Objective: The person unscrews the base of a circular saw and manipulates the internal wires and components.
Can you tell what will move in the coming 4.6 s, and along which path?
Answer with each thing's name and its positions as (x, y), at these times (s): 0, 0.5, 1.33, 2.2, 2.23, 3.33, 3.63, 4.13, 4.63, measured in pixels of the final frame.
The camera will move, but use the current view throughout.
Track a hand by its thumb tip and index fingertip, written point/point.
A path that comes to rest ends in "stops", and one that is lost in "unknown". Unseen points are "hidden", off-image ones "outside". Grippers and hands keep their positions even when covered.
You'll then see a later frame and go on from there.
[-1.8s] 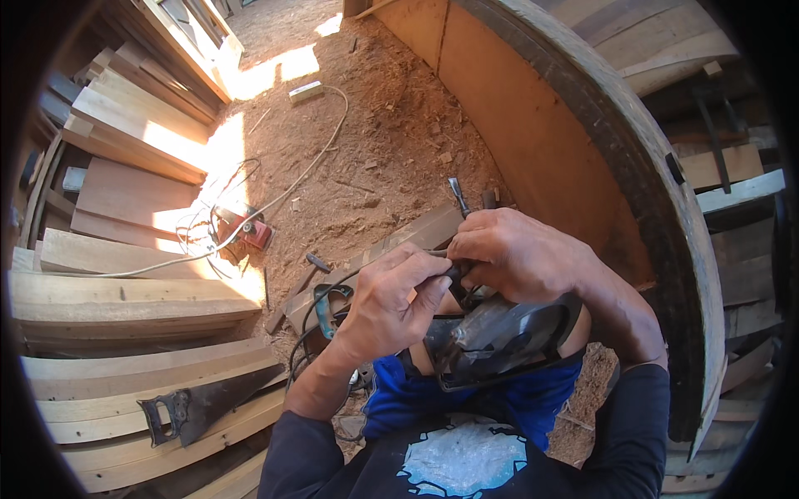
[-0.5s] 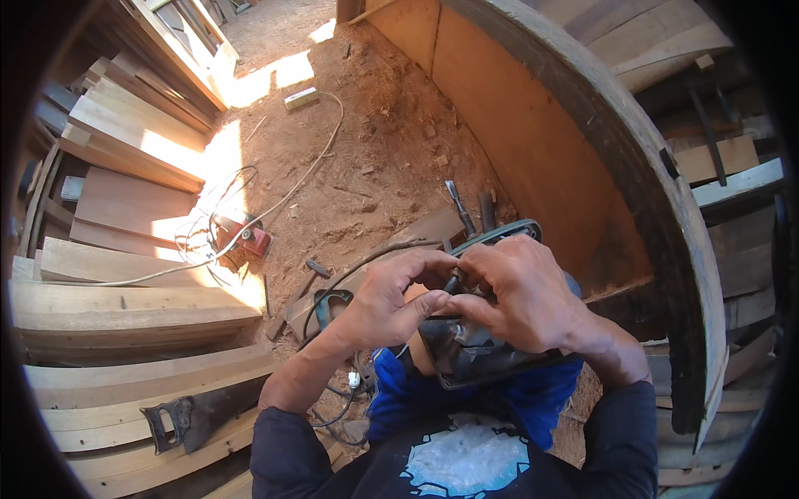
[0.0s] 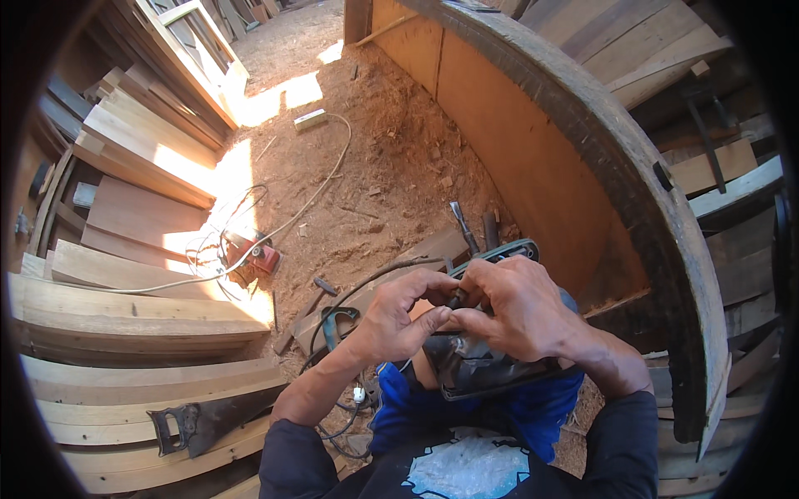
teal circular saw with metal blade guard: (493, 343) (500, 342) (504, 336) (507, 333) (507, 333) (508, 334) (509, 338) stops
black power cord of the saw: (454, 299) (452, 296) (460, 277) (452, 291) (452, 291) (462, 272) (459, 285) (461, 281) (453, 291)
left hand: (446, 313)/(453, 282) (445, 316)/(447, 291) (460, 293)/(464, 270) (456, 296)/(450, 286) (454, 297)/(448, 286) (454, 305)/(449, 260) (460, 296)/(458, 262) (468, 292)/(460, 276) (467, 297)/(466, 277)
right hand: (459, 315)/(477, 296) (484, 293)/(474, 285) (479, 290)/(474, 280) (471, 293)/(458, 285) (471, 293)/(458, 285) (477, 289)/(473, 275) (475, 298)/(474, 284) (474, 294)/(473, 265) (474, 288)/(473, 263)

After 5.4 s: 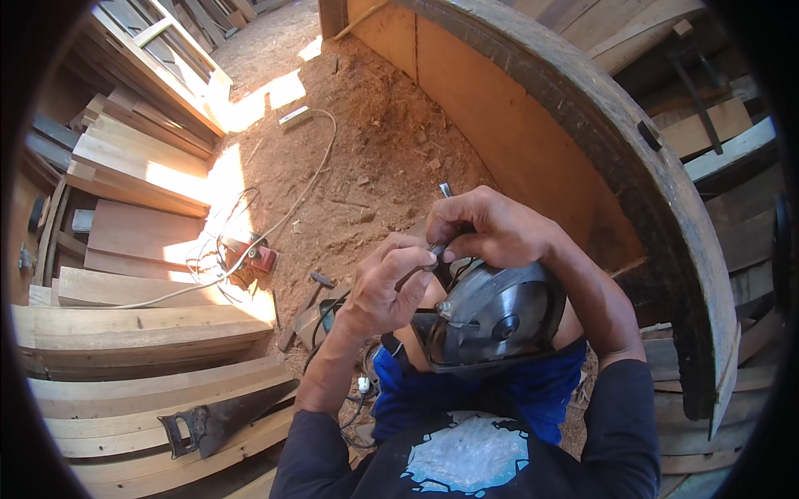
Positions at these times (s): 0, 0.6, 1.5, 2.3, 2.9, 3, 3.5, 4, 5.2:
black power cord of the saw: (433, 256) (430, 269) (423, 261) (422, 260) (425, 261) (423, 272) (424, 255) (424, 250) (414, 278)
left hand: (432, 272)/(432, 258) (432, 288)/(416, 273) (422, 271)/(411, 260) (429, 267)/(421, 257) (434, 268)/(423, 256) (430, 275)/(420, 261) (428, 255)/(426, 242) (410, 232)/(409, 226) (405, 290)/(401, 271)
right hand: (447, 259)/(438, 245) (439, 262)/(437, 253) (440, 263)/(436, 249) (440, 267)/(436, 254) (448, 263)/(441, 250) (445, 262)/(437, 252) (495, 248)/(487, 252) (495, 253)/(487, 259) (497, 261)/(491, 263)

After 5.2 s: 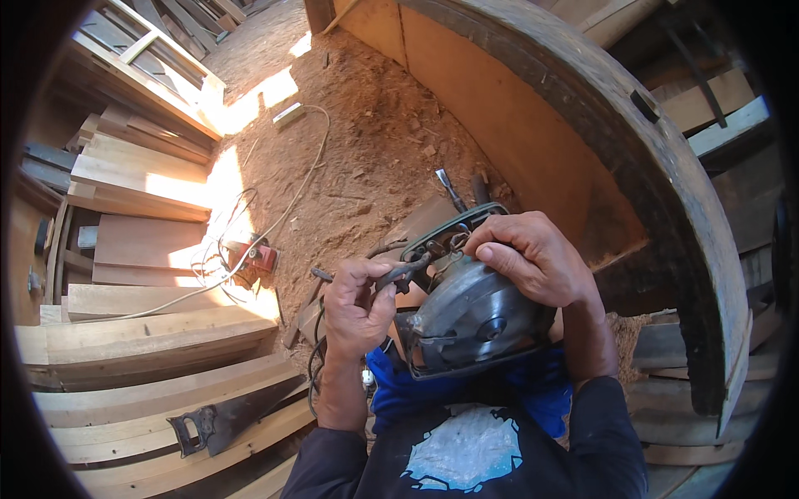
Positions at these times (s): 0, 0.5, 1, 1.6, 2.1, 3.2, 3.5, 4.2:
black power cord of the saw: (397, 272) (395, 274) (396, 275) (400, 281) (404, 287) (405, 291) (407, 288) (407, 285)
left hand: (389, 284)/(382, 265) (389, 285)/(387, 258) (387, 288)/(395, 262) (384, 294)/(399, 271) (393, 304)/(402, 282) (396, 304)/(398, 285) (394, 301)/(399, 281) (389, 300)/(397, 288)
right hand: (478, 251)/(474, 253) (477, 253)/(473, 255) (478, 253)/(473, 253) (486, 245)/(470, 248) (485, 252)/(474, 250) (507, 256)/(497, 254) (509, 258)/(496, 261) (501, 257)/(484, 259)

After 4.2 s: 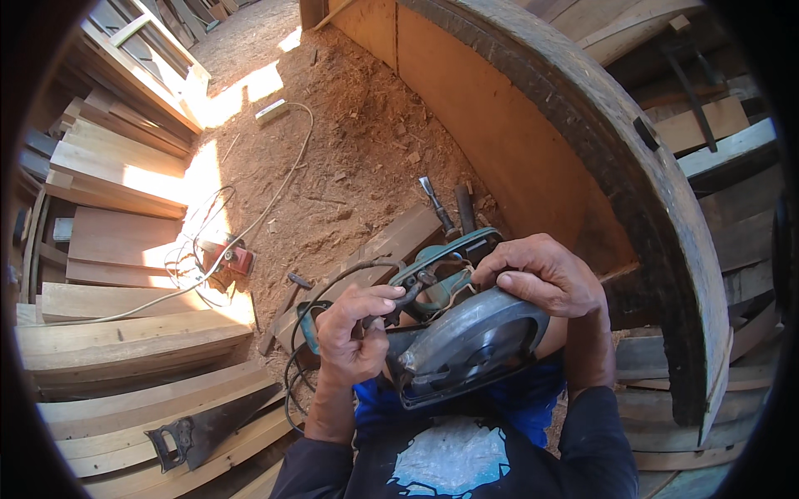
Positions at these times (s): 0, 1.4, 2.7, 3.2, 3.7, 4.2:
left hand: (377, 318)/(388, 308) (368, 309)/(373, 289) (390, 312)/(391, 289) (377, 308)/(381, 278) (377, 312)/(381, 287) (379, 322)/(394, 303)
right hand: (499, 280)/(480, 280) (476, 259)/(457, 254) (476, 266)/(478, 260) (478, 264)/(474, 258) (487, 270)/(478, 267) (504, 284)/(494, 285)

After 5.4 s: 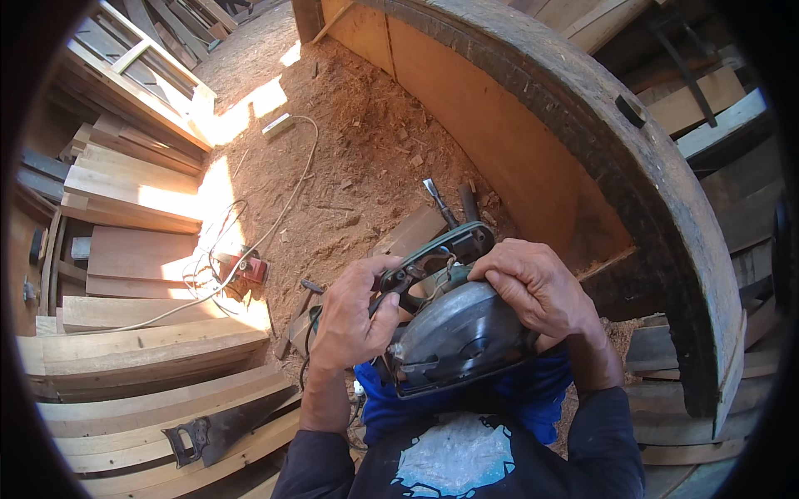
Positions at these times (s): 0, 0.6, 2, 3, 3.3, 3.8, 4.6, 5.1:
teal circular saw with metal blade guard: (457, 319) (457, 319) (448, 315) (439, 320) (423, 300) (385, 304) (457, 312) (449, 318)
black power cord of the saw: (387, 288) (389, 292) (365, 344) (360, 346) (355, 315) (338, 311) (398, 277) (392, 288)
screwdriver with clear and red handle: hidden hidden hidden hidden hidden hidden (515, 284) (474, 289)
left hand: (391, 299)/(393, 266) (390, 301)/(388, 266) (362, 354)/(378, 321) (367, 359)/(369, 336) (357, 324)/(366, 304) (330, 319)/(336, 298) (401, 282)/(408, 247) (411, 286)/(410, 253)
right hand: (487, 275)/(480, 274) (470, 201)/(466, 196) (482, 240)/(482, 239) (444, 285)/(439, 287) (437, 308)/(440, 302) (451, 295)/(459, 292) (552, 323)/(545, 279) (516, 322)/(501, 283)

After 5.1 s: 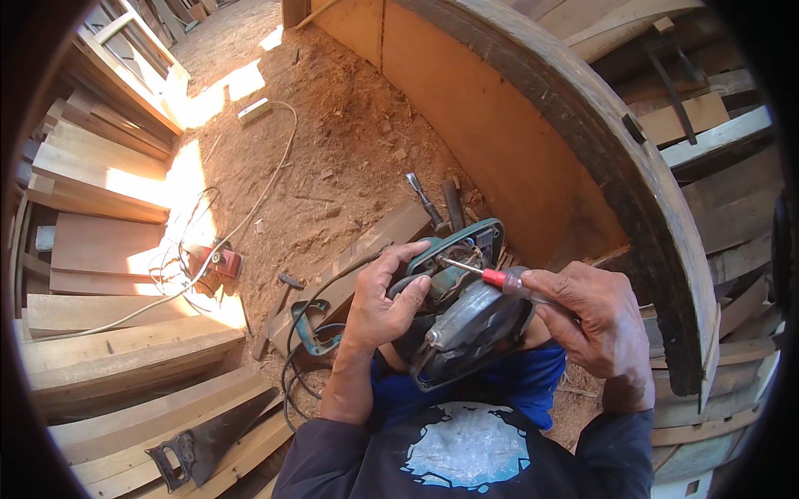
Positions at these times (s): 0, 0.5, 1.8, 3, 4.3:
black power cord of the saw: (404, 282) (405, 281) (412, 276) (414, 274) (420, 276)
left hand: (425, 280)/(423, 246) (426, 279)/(424, 246) (418, 283)/(426, 250) (418, 280)/(427, 242) (413, 275)/(422, 226)
right hand: (545, 311)/(533, 276) (536, 319)/(526, 282) (535, 318)/(529, 288) (549, 310)/(561, 273) (545, 321)/(554, 292)

